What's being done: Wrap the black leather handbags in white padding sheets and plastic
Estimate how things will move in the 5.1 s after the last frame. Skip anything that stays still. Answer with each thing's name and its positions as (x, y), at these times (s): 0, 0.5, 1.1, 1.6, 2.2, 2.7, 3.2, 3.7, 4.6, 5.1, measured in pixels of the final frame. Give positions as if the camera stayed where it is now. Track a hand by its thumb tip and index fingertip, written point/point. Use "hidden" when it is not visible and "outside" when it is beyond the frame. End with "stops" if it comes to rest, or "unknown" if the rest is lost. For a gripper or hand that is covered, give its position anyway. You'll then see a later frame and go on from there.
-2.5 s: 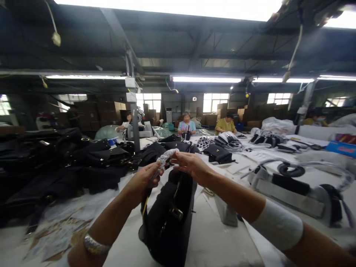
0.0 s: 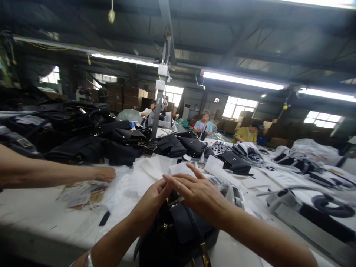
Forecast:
black leather handbag with gold clasp: (178, 236) (178, 241) (190, 243) (192, 246) (183, 245) (184, 240) (184, 237) (186, 235) (191, 235) (190, 230)
left hand: (174, 179)/(184, 177) (177, 186)/(174, 183) (163, 199)/(165, 193) (180, 197)/(180, 199) (159, 208)/(160, 211) (169, 191)/(165, 174) (181, 181)/(177, 171) (165, 194)/(155, 170) (159, 210)/(155, 202) (172, 259)/(191, 222)
right hand: (179, 194)/(163, 177) (196, 211)/(192, 200) (169, 205)/(169, 185) (171, 225)/(165, 211) (241, 192)/(234, 194) (221, 200)/(226, 181) (219, 202)/(212, 193) (225, 210)/(223, 190) (220, 215)/(218, 215) outside/(198, 219)

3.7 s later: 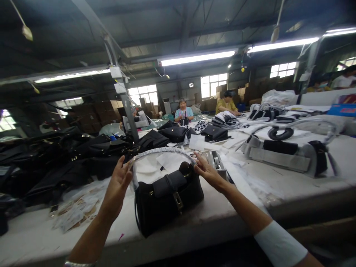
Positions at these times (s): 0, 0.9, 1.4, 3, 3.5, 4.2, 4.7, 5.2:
black leather handbag with gold clasp: (169, 199) (181, 201) (178, 196) (175, 195) stops
thin white padding sheet: hidden (169, 157) (169, 157) (169, 157) (172, 157) (176, 166) (181, 176) (168, 189)
left hand: (133, 173)/(126, 161) (146, 192)/(145, 189) (167, 222)/(174, 190) unknown
right hand: (194, 167)/(194, 154) (198, 174)/(200, 176) (190, 215)/(179, 185) (184, 157)/(183, 158) (182, 157)/(183, 154) (176, 179)/(173, 178) (182, 183)/(179, 182) (180, 190)/(174, 195)

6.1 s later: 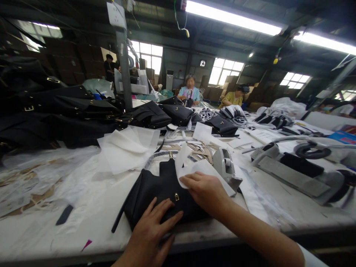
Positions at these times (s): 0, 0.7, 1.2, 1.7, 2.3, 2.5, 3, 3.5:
thin white padding sheet: (200, 173) (172, 192) (171, 191) (172, 189) (172, 190) stops
left hand: (165, 231)/(184, 212) (160, 242)/(177, 226) (166, 228)/(173, 219) (171, 211)/(179, 192) (174, 211)/(178, 190) (173, 211)/(178, 193) stops
right hand: (188, 186)/(180, 183) (169, 228)/(163, 200) (169, 239)/(165, 198) (189, 193)/(183, 191) (183, 204)/(177, 189) (183, 206)/(177, 194) (181, 207)/(177, 199) (183, 205)/(175, 193)

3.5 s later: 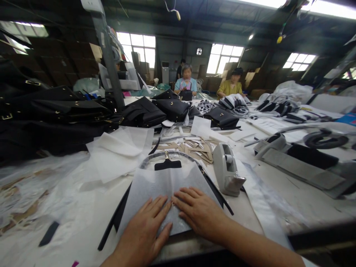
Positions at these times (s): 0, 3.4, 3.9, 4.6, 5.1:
thin white padding sheet: (167, 200) (169, 185) (169, 184) (169, 193) (168, 201)
left hand: (169, 223)/(174, 201) (158, 174)/(160, 175) unknown
right hand: (179, 213)/(170, 199) (178, 179)/(176, 173) (177, 179)/(172, 179) (177, 200)/(172, 183) (177, 204)/(172, 179)

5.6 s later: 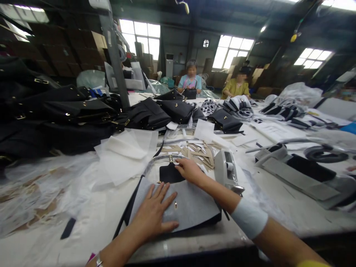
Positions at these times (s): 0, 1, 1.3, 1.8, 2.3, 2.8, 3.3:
left hand: (175, 226)/(177, 194) (177, 226)/(175, 199) (177, 226)/(176, 199) (173, 223)/(172, 204) (174, 228)/(179, 223) stops
right hand: (176, 168)/(173, 164) (178, 204)/(170, 198) (180, 202)/(169, 202) (176, 209)/(171, 204) (176, 207)/(173, 209) (178, 207)/(174, 206) (181, 211)/(177, 192)

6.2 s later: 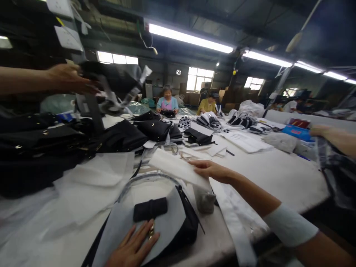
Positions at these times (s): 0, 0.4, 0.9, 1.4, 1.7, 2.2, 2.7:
narrow white foam strip: (178, 168) (140, 231) (141, 234) (123, 233) (146, 231) (147, 235) (149, 239)
left hand: (142, 257)/(158, 235) outside/(157, 237) outside/(157, 240) (142, 266)/(157, 238) outside/(156, 241) outside/(149, 252) outside/(161, 234)
right hand: (193, 171)/(186, 164) (161, 211)/(147, 209) (155, 250)/(145, 228) (150, 242)/(136, 232) (164, 243)/(152, 234) (166, 246)/(152, 239) (166, 248)/(152, 238)

